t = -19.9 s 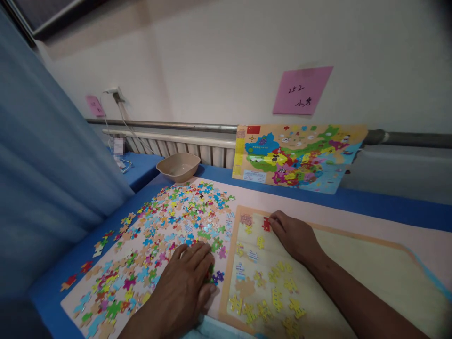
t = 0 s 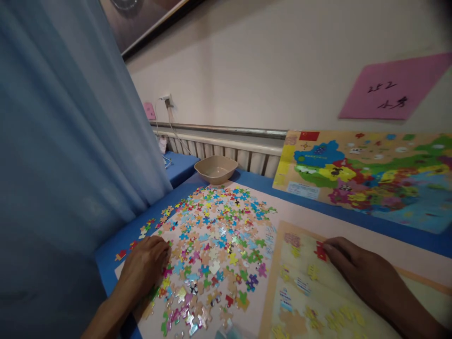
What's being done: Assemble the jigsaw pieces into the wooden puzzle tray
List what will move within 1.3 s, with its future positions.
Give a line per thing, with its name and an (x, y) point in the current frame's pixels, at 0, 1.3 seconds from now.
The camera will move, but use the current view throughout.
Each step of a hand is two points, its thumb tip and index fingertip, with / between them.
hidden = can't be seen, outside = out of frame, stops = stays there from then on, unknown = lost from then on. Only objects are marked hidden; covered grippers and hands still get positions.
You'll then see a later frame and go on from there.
left hand: (166, 247)/(169, 253) (213, 290)/(216, 289)

